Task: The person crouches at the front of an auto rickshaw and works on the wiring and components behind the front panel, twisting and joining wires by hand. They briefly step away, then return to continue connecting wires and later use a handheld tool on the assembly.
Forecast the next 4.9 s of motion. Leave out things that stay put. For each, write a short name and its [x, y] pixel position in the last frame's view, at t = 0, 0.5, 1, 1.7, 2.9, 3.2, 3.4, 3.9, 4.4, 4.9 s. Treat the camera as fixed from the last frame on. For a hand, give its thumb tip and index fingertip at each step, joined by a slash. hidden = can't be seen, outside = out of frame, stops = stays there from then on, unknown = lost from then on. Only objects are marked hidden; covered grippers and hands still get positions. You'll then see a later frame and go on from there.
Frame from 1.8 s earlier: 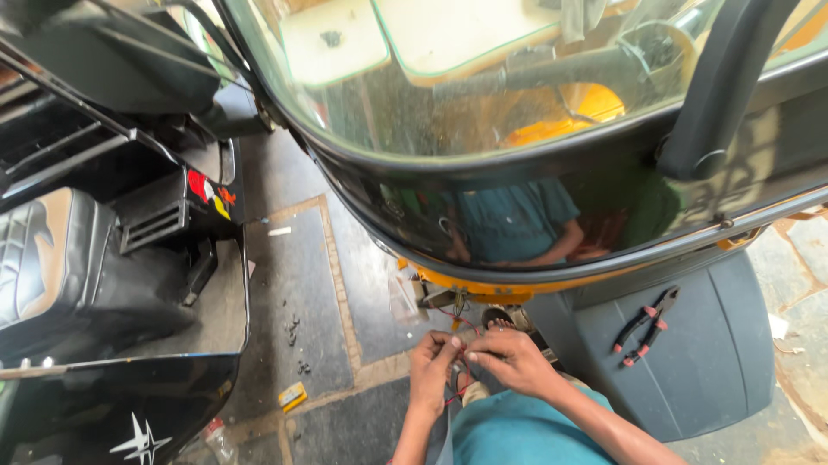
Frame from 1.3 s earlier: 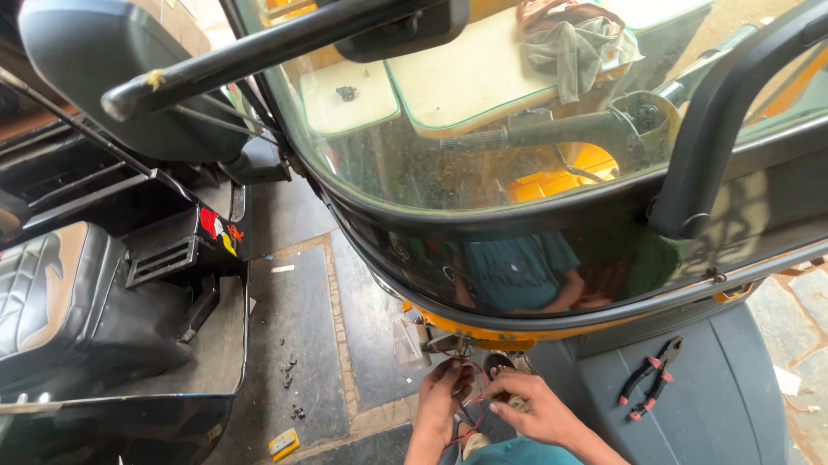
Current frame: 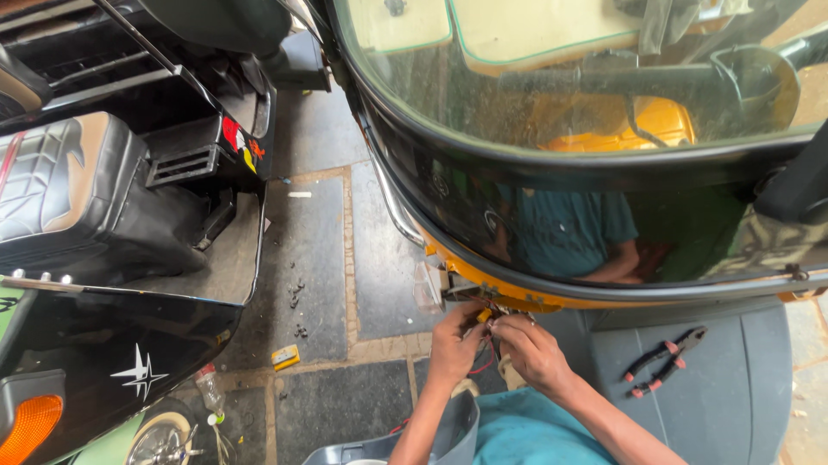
thin red and black wire: [489, 362] [491, 365] [494, 368] [493, 367] [490, 367] [487, 366] [485, 365] [473, 362] [461, 359] [465, 353]
grey plastic headlight housing: [420, 439] [391, 450] [389, 453] [385, 451] [380, 450] [377, 452] [375, 454] [371, 447] stops
right hand: [503, 339]/[498, 327] [503, 337]/[501, 328] [504, 340]/[504, 332] [503, 338]/[503, 330] [498, 339]/[499, 329] [496, 338]/[495, 329] [493, 337]/[497, 326] [488, 331]/[493, 314] [491, 329]/[485, 319] [503, 332]/[499, 321]

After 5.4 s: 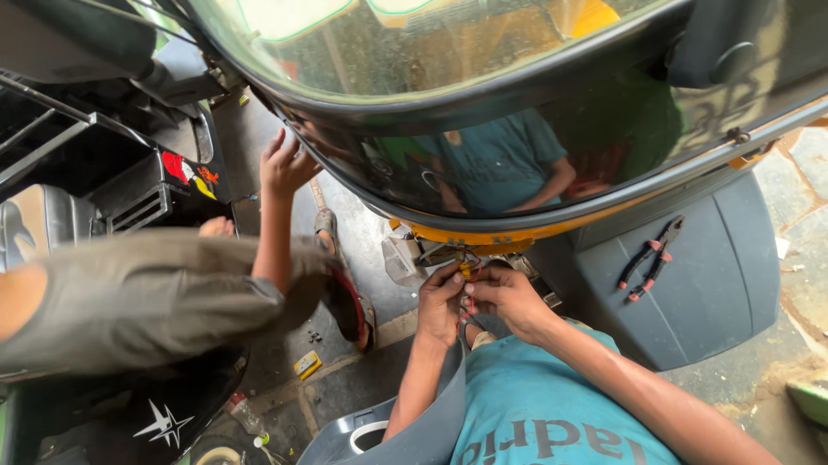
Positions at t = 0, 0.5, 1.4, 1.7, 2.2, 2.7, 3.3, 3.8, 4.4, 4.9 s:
thin red and black wire: [470, 306] [474, 305] [476, 302] [477, 301] [478, 301] [478, 302] [477, 301] [476, 299] [478, 293] [481, 283]
small yellow wire connector: [466, 270] [465, 270] [469, 270] [470, 271] [472, 271] [472, 272] [473, 269] [473, 269] [473, 265] [480, 257]
grey plastic headlight housing: [392, 418] [392, 419] [393, 421] [394, 421] [393, 423] [393, 424] [392, 424] [392, 421] [395, 427] [410, 411]
left hand: [459, 276]/[462, 262] [462, 276]/[459, 265] [467, 279]/[462, 272] [468, 278]/[464, 271] [470, 279]/[465, 271] [470, 279]/[465, 272] [468, 279]/[465, 271] [469, 278]/[466, 271] [469, 272]/[467, 264] [477, 262]/[476, 255]
right hand: [473, 286]/[467, 283] [488, 289]/[482, 280] [485, 282]/[488, 282] [485, 284]/[487, 282] [485, 284]/[487, 281] [484, 286]/[486, 282] [483, 285]/[483, 279] [483, 283]/[486, 278] [489, 274]/[486, 273] [492, 265]/[491, 260]

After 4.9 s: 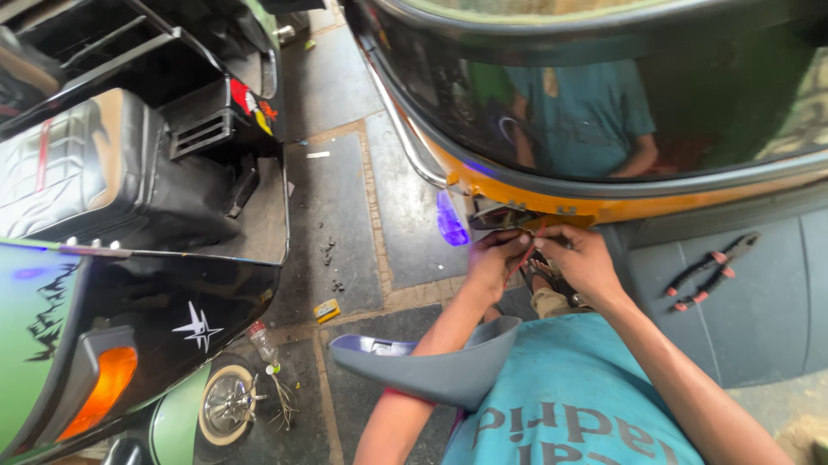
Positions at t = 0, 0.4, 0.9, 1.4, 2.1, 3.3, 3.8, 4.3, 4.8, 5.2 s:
thin red and black wire: [523, 258] [529, 258] [526, 267] [529, 273] [520, 290] [522, 294] [522, 295] [515, 274] stops
small yellow wire connector: [527, 234] [531, 229] [529, 240] [530, 243] [523, 248] [520, 254] [519, 255] [514, 255] [511, 254] [507, 254]
grey plastic headlight housing: [427, 366] [433, 360] [418, 377] [415, 377] [412, 387] [411, 386] [411, 384] [409, 388] stops
left hand: [522, 238]/[522, 232] [525, 236]/[523, 229] [518, 244]/[522, 235] [519, 246]/[522, 238] [522, 259]/[517, 242] [524, 262]/[511, 245] [523, 263]/[513, 243] [519, 264]/[516, 240] [516, 262]/[513, 240] [512, 257]/[513, 243]
right hand: [540, 242]/[539, 237] [546, 241]/[543, 237] [541, 253]/[535, 251] [548, 258]/[542, 258] [542, 266]/[536, 243] [545, 277]/[535, 264] [545, 275]/[553, 252] [524, 238]/[518, 236] stops

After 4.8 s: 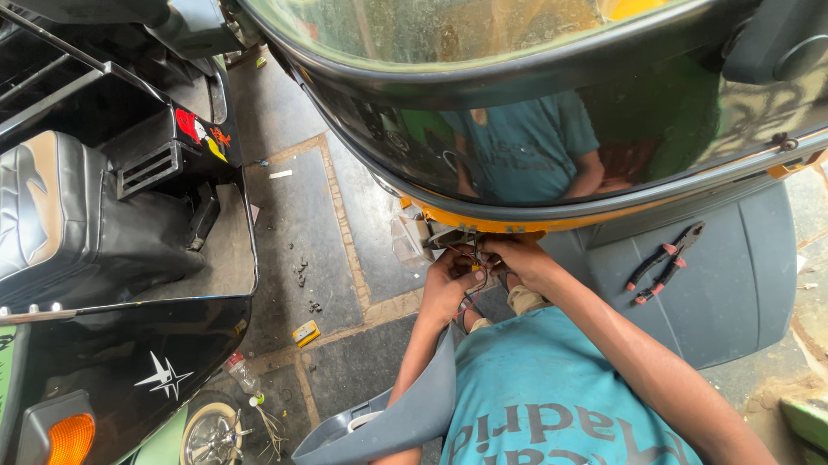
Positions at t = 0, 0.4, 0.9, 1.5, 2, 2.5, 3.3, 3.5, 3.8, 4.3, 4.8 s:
black and red pliers: [665, 261] [665, 261] [665, 261] [665, 261] [665, 261] [665, 261] [665, 261] [665, 261] [665, 261] [670, 254] [593, 299]
thin red and black wire: [484, 285] [479, 283] [476, 285] [477, 281] [475, 279] [478, 281] [469, 270] [466, 278] [459, 307] [437, 331] [414, 354]
grey plastic headlight housing: [384, 416] [383, 418] [381, 423] [384, 419] [385, 415] [390, 421] [391, 412] [395, 410] [389, 414] [393, 413] [411, 415]
left hand: [481, 275]/[476, 253] [477, 270]/[477, 255] [475, 274]/[473, 258] [476, 275]/[474, 259] [477, 272]/[476, 261] [473, 268]/[461, 259] [465, 259]/[460, 247] [456, 260]/[457, 248] [466, 266]/[474, 257] stops
right hand: [484, 246]/[480, 249] [485, 244]/[479, 246] [484, 247]/[480, 245] [481, 248]/[477, 246] [473, 242]/[476, 246] [480, 242]/[481, 251] [466, 242]/[461, 245] [466, 256]/[460, 255] [582, 281]/[576, 279] [629, 268]/[664, 261] [613, 323]/[598, 318]

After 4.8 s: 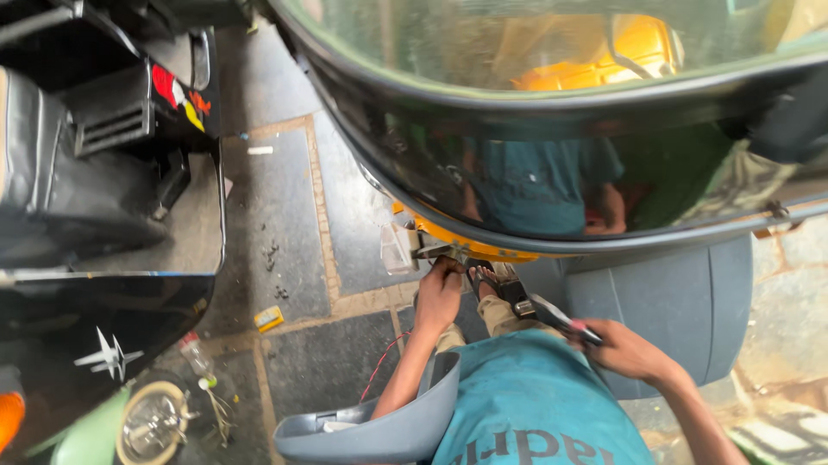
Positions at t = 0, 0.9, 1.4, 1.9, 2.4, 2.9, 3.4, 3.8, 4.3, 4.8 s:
black and red pliers: [567, 324] [497, 277] [499, 279] [494, 275] [480, 272] [498, 271] stops
grey plastic headlight housing: [375, 421] [398, 426] [403, 428] [402, 427] [404, 424] [400, 419] [408, 407] stops
left hand: [451, 276]/[458, 272] [479, 273]/[463, 271] [474, 270]/[464, 269] [453, 267]/[460, 263] [454, 267]/[456, 263] [480, 266]/[461, 271] [472, 266]/[468, 263] stops
right hand: [581, 347]/[568, 341] [525, 310]/[501, 300] [520, 303]/[502, 295] [512, 298]/[492, 281] [510, 289]/[490, 269] [528, 290]/[505, 288] [523, 294]/[499, 285] [521, 299]/[495, 289] [516, 302]/[489, 281] [516, 287]/[491, 276]

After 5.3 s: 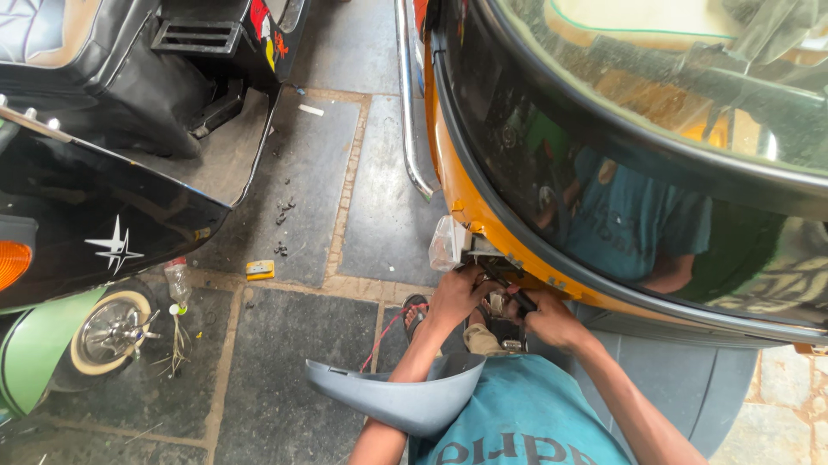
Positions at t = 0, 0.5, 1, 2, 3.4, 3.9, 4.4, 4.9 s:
black and red pliers: [517, 296] [521, 301] [521, 302] [552, 343] [664, 376] [672, 381] stops
thin red and black wire: [383, 335] [384, 341] [385, 333] [380, 345] [454, 312] [463, 321] [458, 325] [447, 314]
grey plastic headlight housing: [399, 394] [400, 390] [404, 390] [374, 409] [376, 447] [370, 442] [356, 423] [362, 405]
left hand: [498, 285]/[481, 279] [500, 286]/[490, 283] [504, 287]/[481, 289] [479, 285]/[483, 267] [445, 332]/[427, 314] [447, 329]/[447, 319] [443, 306]/[446, 307] [419, 284]/[419, 291]
right hand: [527, 320]/[516, 318] [528, 333]/[507, 314] [530, 336]/[510, 306] [561, 361]/[555, 350] [626, 364]/[631, 366] [593, 333]/[597, 322] [460, 325]/[448, 316] [460, 328]/[457, 332]

